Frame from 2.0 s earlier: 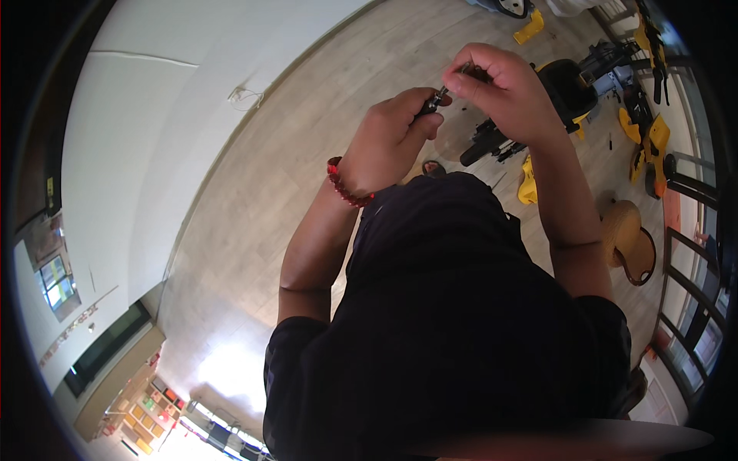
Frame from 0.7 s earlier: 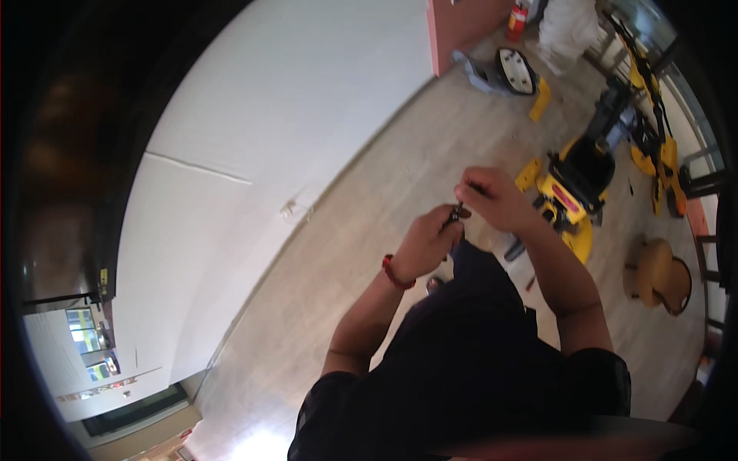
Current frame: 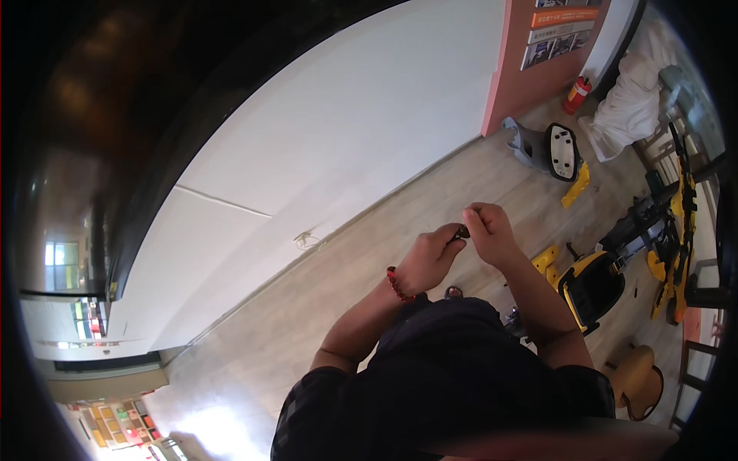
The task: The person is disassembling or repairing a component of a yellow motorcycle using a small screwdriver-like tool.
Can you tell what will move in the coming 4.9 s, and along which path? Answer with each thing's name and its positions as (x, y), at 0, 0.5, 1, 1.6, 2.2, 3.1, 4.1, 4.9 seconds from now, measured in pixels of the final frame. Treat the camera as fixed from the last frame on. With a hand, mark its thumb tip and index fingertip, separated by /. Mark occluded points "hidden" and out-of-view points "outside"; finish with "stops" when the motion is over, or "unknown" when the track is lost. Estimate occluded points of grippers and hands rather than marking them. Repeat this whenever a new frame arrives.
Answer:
black-handled screwdriver: (461, 233) (447, 159) (402, 124) (377, 90) (382, 88) (398, 92) (479, 115) (538, 136)
small silver screwdriver bit: hidden hidden hidden hidden hidden hidden (511, 253) (541, 153)
left hand: (461, 243)/(462, 233) (445, 164)/(452, 169) (392, 108)/(401, 111) (369, 79)/(380, 79) (377, 78)/(385, 79) (392, 83)/(397, 88) (490, 112)/(488, 120) (533, 144)/(541, 148)
right hand: (463, 209)/(473, 229) (448, 139)/(454, 160) (405, 147)/(417, 144) (382, 100)/(384, 117) (386, 99)/(388, 111) (401, 98)/(399, 107) (523, 252)/(522, 247) (519, 149)/(526, 151)

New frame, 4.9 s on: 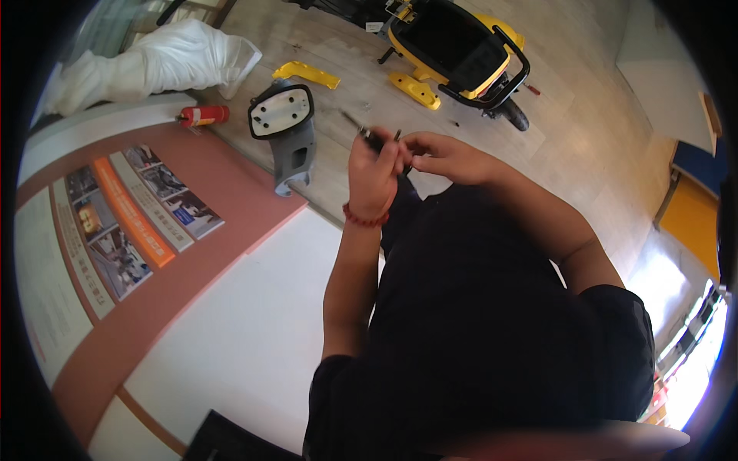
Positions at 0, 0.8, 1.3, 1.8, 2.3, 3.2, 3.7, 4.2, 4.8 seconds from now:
black-handled screwdriver: (375, 142) (437, 186) (528, 126) (564, 165) (526, 178) (458, 144) (410, 150) (407, 129) (402, 126)
small silver screwdriver bit: (398, 135) (338, 129) (359, 92) (422, 48) (408, 35) hidden hidden hidden (362, 119)
left hand: (392, 148)/(389, 135) (333, 132)/(341, 115) (357, 88)/(358, 81) (420, 41)/(424, 35) (406, 31)/(409, 27) (330, 113)/(329, 109) (351, 116)/(349, 115) (360, 122)/(360, 120) (368, 124)/(365, 124)
right hand: (409, 164)/(395, 150) (442, 216)/(439, 205) (517, 152)/(516, 141) (541, 181)/(543, 173) (502, 192)/(505, 184) (455, 165)/(455, 160) (414, 159)/(415, 153) (412, 135)/(412, 130) (408, 136)/(408, 132)

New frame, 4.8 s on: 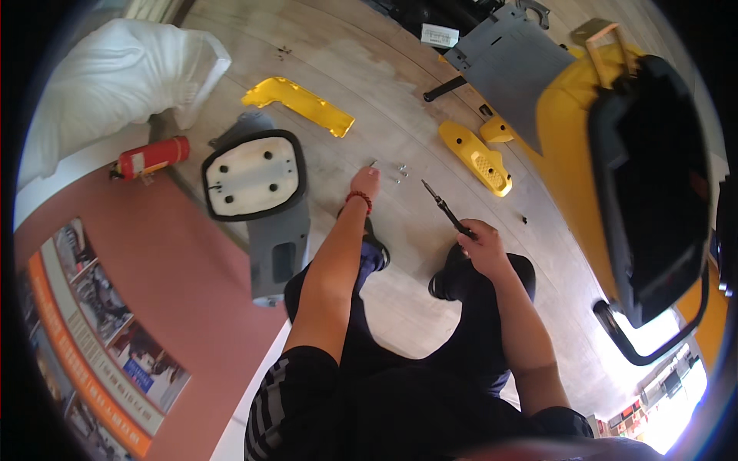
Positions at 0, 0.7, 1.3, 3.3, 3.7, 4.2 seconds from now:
black-handled screwdriver: (451, 214) (540, 419) (636, 431) hidden hidden hidden
left hand: (383, 176)/(378, 172) (533, 417)/(548, 408) (647, 412)/(647, 412) unknown
right hand: (459, 238)/(460, 228) (534, 439)/(534, 420) outside/(618, 447) unknown

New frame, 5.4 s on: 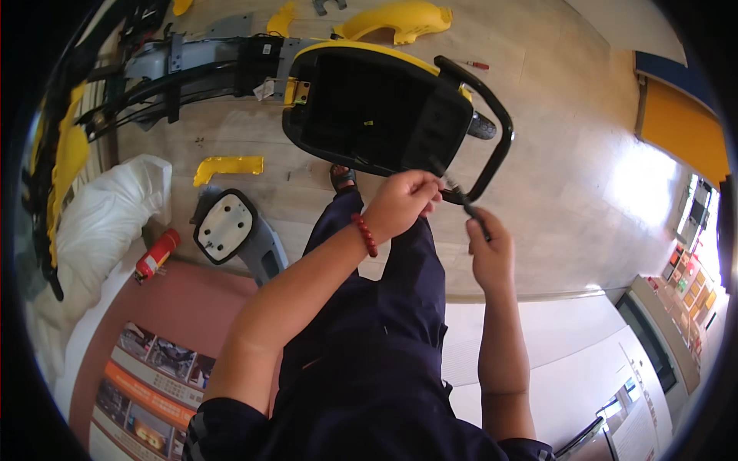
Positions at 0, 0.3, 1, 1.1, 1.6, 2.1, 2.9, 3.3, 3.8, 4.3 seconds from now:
black-handled screwdriver: (464, 202) (479, 166) (450, 177) (448, 175) (444, 171) stops
left hand: (431, 182)/(437, 184) (410, 132)/(411, 120) (408, 134)/(405, 110) (407, 134)/(404, 109) stops
right hand: (470, 220)/(469, 211) (480, 185)/(482, 179) (457, 192)/(462, 182) (455, 190)/(460, 181) (450, 185)/(454, 177) (447, 185)/(449, 175) (446, 186)/(449, 176) (444, 188)/(447, 176) (451, 187)/(456, 178) (446, 186)/(449, 174)

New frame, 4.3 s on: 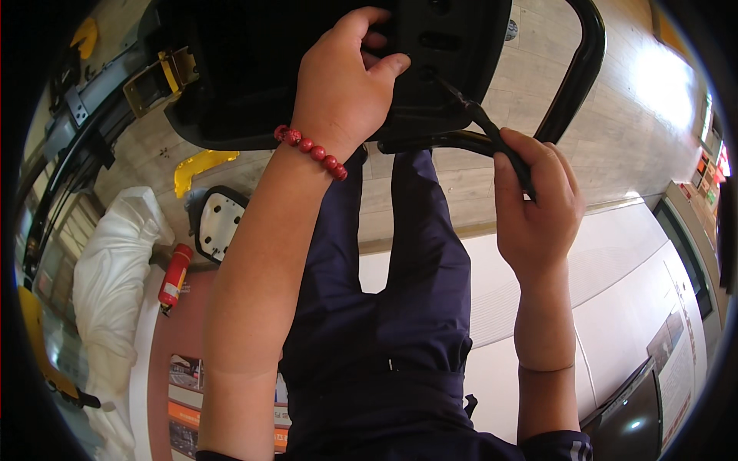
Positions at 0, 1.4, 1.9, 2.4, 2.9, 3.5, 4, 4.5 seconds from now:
black-handled screwdriver: (489, 128) (485, 127) (471, 135) (489, 131) (476, 128) (493, 137) (493, 193) (514, 208)
left hand: (400, 61)/(378, 23) (401, 63)/(382, 22) (395, 64)/(376, 26) (399, 83)/(405, 57) (398, 80)/(414, 55) (399, 83)/(416, 65) (410, 98)/(417, 75) (417, 86)/(412, 76)
right hand: (502, 156)/(506, 136) (494, 155)/(500, 136) (488, 165)/(493, 145) (505, 161)/(512, 142) (481, 158)/(488, 134) (506, 164)/(514, 146) (507, 217)/(514, 201) (529, 232)/(536, 214)

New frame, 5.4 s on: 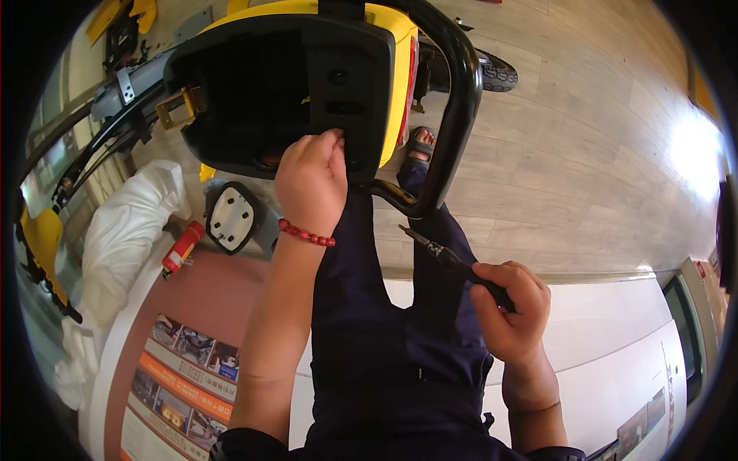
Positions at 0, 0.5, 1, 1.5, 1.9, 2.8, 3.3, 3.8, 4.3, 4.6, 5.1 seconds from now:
black-handled screwdriver: (458, 265) (457, 253) (380, 203) (367, 186) (362, 184) (376, 178) (369, 183) (391, 176) (363, 188) (364, 184) (369, 184)
left hand: (336, 141)/(338, 134) (340, 142)/(340, 136) (323, 163)/(337, 138) (318, 159)/(327, 141) (320, 160)/(331, 142) (321, 162)/(330, 143) (321, 158)/(331, 141) (322, 157)/(332, 142) (320, 151)/(332, 138) stops
right hand: (476, 287)/(479, 269) (474, 274)/(478, 254) (388, 230)/(390, 204) (369, 213)/(374, 187) (367, 211)/(369, 188) (379, 200)/(387, 185) (373, 211)/(379, 193) (395, 200)/(402, 187) (368, 214)/(375, 197) (368, 208)/(373, 190) (374, 211)/(380, 195)

